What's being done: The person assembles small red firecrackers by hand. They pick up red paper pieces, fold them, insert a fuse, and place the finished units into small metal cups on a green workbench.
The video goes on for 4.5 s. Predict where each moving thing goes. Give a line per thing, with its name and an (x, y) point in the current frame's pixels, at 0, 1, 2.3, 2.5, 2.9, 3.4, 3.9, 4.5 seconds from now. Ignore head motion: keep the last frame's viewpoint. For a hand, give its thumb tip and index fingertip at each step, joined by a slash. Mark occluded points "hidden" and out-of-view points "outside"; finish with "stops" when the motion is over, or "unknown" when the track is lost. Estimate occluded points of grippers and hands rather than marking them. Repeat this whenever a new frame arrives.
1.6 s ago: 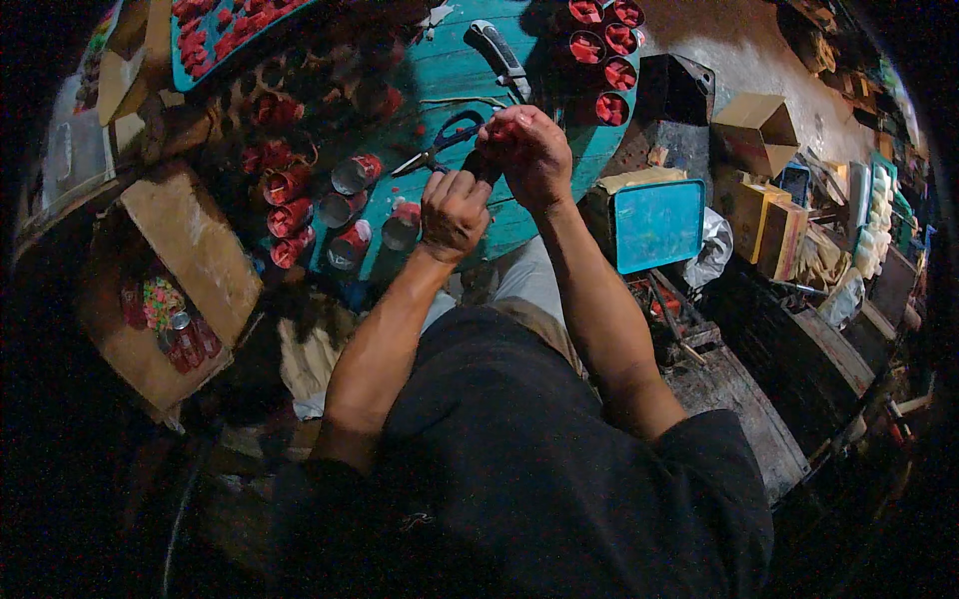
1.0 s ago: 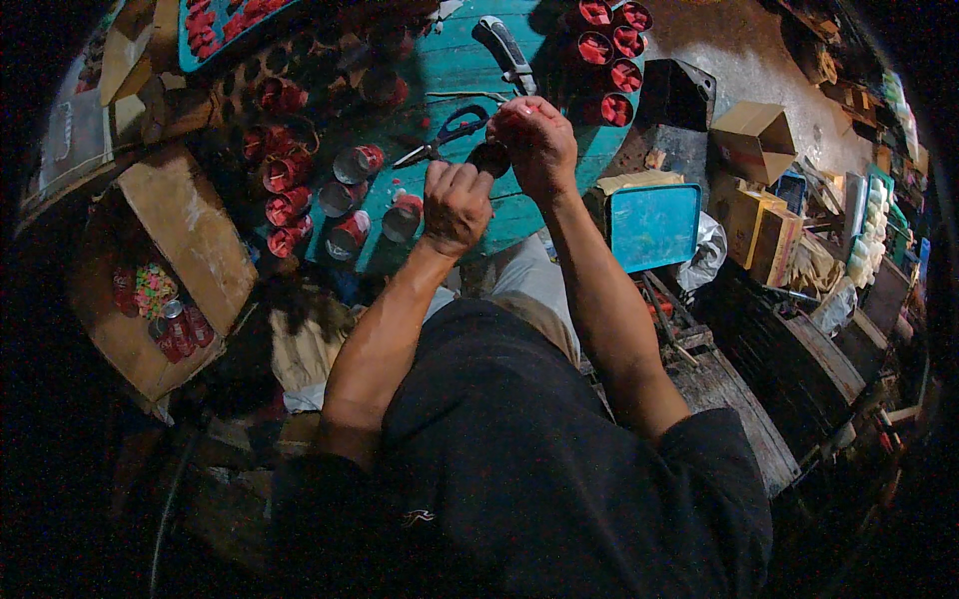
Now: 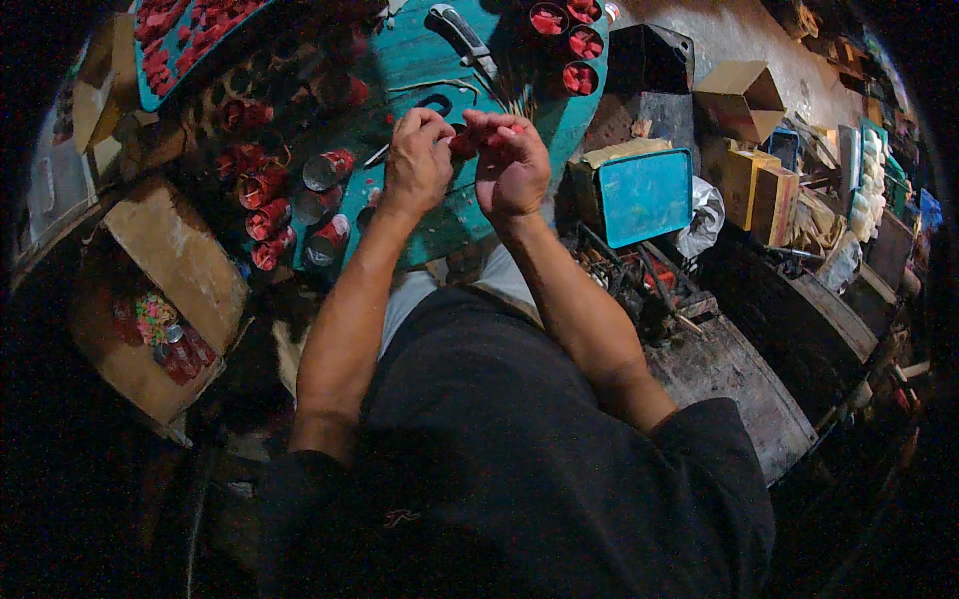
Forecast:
handful of red chunks: (501, 139) (455, 149) (463, 142) (463, 142) (463, 142) (463, 142) hidden hidden
left hand: (443, 141)/(447, 132) (439, 136)/(447, 130) (440, 186)/(426, 152) (379, 184)/(375, 163) (425, 171)/(417, 173) (432, 180)/(421, 180) (454, 157)/(441, 138) (470, 146)/(449, 130)
right hand: (509, 125)/(494, 118) (474, 167)/(464, 144) (502, 169)/(497, 158) (437, 194)/(434, 177) (442, 185)/(439, 172) (512, 137)/(504, 113) (531, 161)/(532, 141) outside

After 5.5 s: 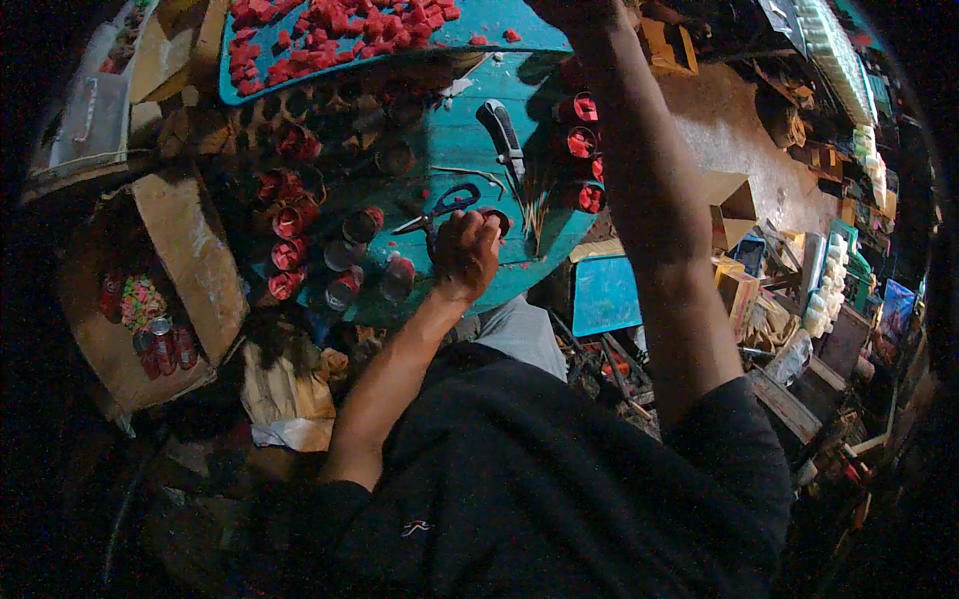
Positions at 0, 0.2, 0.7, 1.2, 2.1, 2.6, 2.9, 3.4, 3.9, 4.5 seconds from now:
red cut-open soda can: (493, 225) (484, 226) (483, 230) (485, 228) (484, 228) (482, 228) (484, 228) (482, 231) (486, 235) (582, 229)
handful of red chunks: hidden (575, 109) (490, 226) (515, 231) (513, 244) hidden hidden hidden hidden hidden
left hand: (495, 234)/(495, 221) (487, 238)/(484, 227) (473, 242)/(475, 235) (478, 242)/(476, 228) (476, 256)/(475, 218) (471, 252)/(471, 216) (481, 250)/(475, 216) (474, 234)/(472, 221) (476, 233)/(470, 215) (515, 225)/(511, 215)
right hand: outside (588, 75)/(554, 90) (499, 240)/(488, 225) (510, 234)/(509, 220) (514, 253)/(512, 231) (494, 243)/(493, 230) (496, 242)/(495, 226) (483, 245)/(491, 227) (475, 258)/(489, 219) (547, 263)/(564, 248)

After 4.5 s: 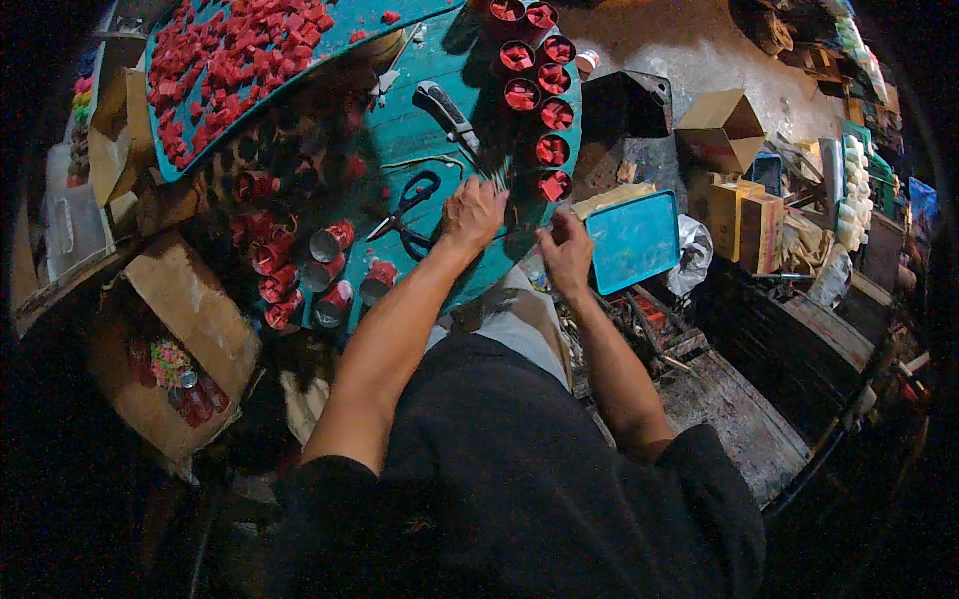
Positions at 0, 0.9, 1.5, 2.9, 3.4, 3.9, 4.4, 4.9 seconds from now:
red cut-open soda can: (342, 169) (342, 169) (385, 186) (434, 276) (442, 276) (449, 272) stops
thin pale wick: hidden (485, 210) (472, 220) hidden hidden (470, 264) (474, 255) hidden
left hand: (497, 197)/(491, 189) (463, 247)/(450, 244) (373, 220)/(354, 181) (447, 293)/(441, 243) (463, 296)/(449, 246) (472, 289)/(450, 238) (484, 291)/(454, 233) (466, 258)/(460, 216)
right hand: (539, 231)/(555, 210) (491, 195)/(484, 199) (471, 216)/(464, 214) (475, 303)/(466, 269) (492, 292)/(473, 266) (491, 272)/(484, 252) (489, 255)/(490, 237) (475, 243)/(476, 234)

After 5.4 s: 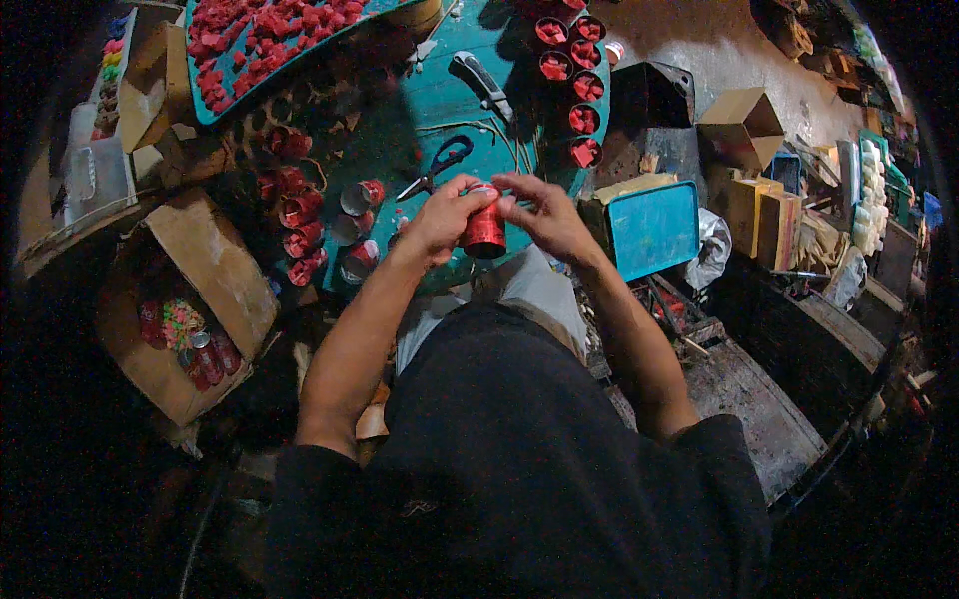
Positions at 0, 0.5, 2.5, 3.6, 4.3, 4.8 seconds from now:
red cut-open soda can: (484, 225) (485, 200) (436, 183) (455, 175) stops
handful of red chunks: hidden hidden outside (501, 79) (480, 149) (473, 154)
left hand: (487, 190)/(489, 191) (490, 170)/(489, 190) outside (451, 200)/(448, 186) (445, 194)/(449, 178) (443, 193)/(450, 176)
right hand: (497, 206)/(496, 185) (496, 201)/(497, 186) (297, 8)/outside (512, 36)/(475, 45) (486, 120)/(472, 120) (486, 129)/(473, 129)

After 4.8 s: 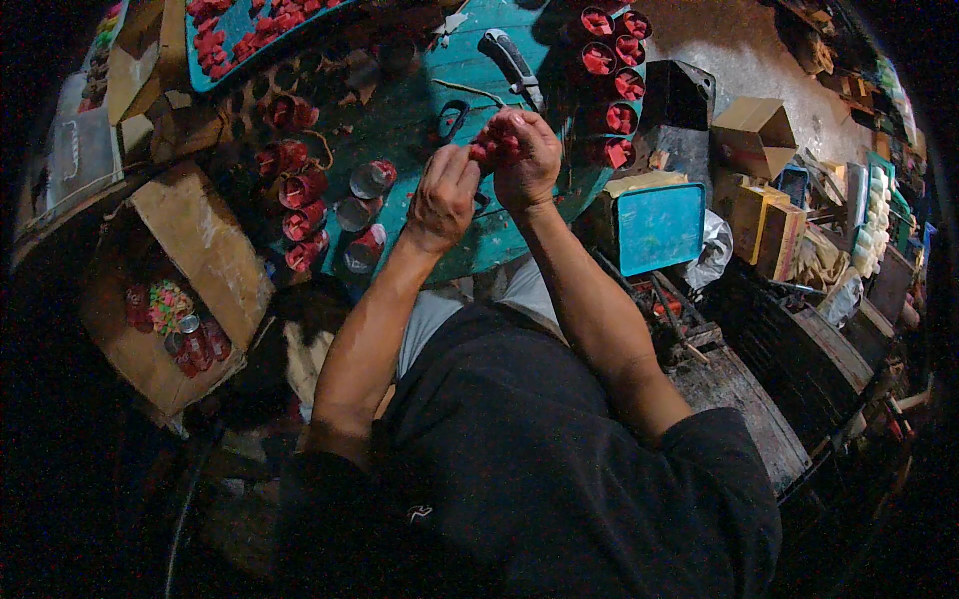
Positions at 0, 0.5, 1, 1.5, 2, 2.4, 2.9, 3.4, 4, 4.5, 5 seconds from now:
red cut-open soda can: (481, 157) (485, 158) (490, 156) (494, 158) (496, 156) (494, 156) (495, 156) (495, 158) (505, 158) stops
handful of red chunks: (501, 142) (507, 142) (523, 141) (499, 160) hidden hidden hidden hidden hidden hidden hidden
left hand: (462, 180)/(472, 163) (464, 184)/(476, 162) (467, 171)/(481, 152) (465, 178)/(481, 153) (473, 162)/(491, 143) (476, 155)/(488, 137) (485, 148)/(486, 141) (486, 158)/(490, 150) (501, 175)/(505, 166) (499, 157)/(503, 150) (494, 155)/(499, 150)
right hand: (517, 116)/(503, 115) (516, 122)/(506, 121) (539, 124)/(531, 123) (503, 161)/(493, 147) (497, 167)/(500, 153) (503, 169)/(500, 150) (511, 185)/(496, 163) (509, 171)/(497, 154) outside outside outside

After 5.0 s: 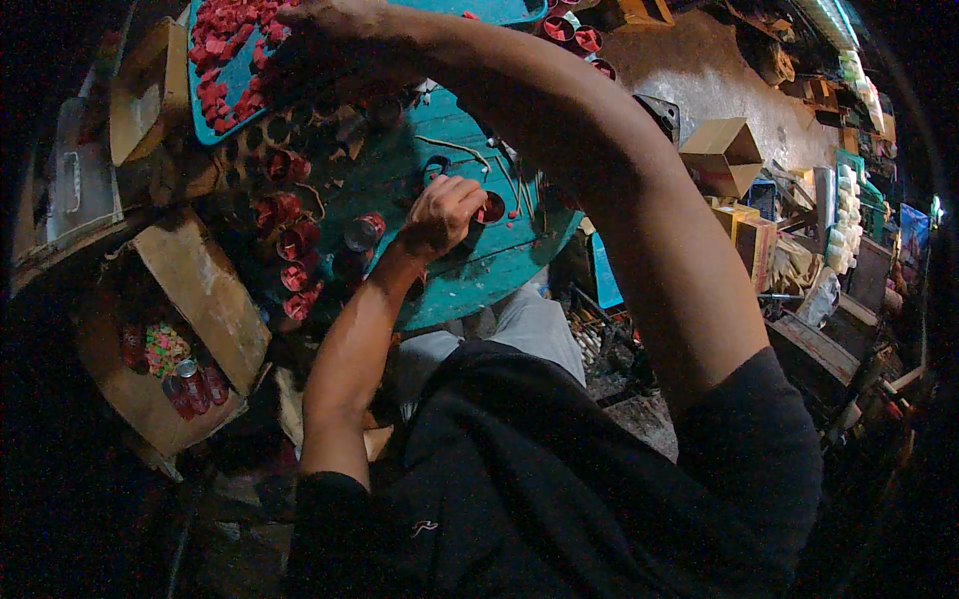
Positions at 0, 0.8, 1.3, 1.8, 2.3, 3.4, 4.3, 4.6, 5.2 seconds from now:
handful of red chunks: (288, 15) (522, 197) (521, 198) (523, 191) hidden hidden hidden hidden hidden
left hand: (475, 206)/(479, 201) (469, 209)/(478, 194) (466, 206)/(476, 190) (480, 200)/(481, 192) (496, 212)/(489, 198) (481, 231)/(473, 217) (476, 233)/(475, 218) (478, 214)/(483, 188) (477, 210)/(487, 195)
right hand: (300, 26)/(290, 7) (536, 177)/(524, 180) (531, 180)/(515, 185) (531, 183)/(524, 183) (361, 36)/(366, 13) outside (543, 137)/(530, 145) (515, 191)/(509, 179) (505, 215)/(501, 200)

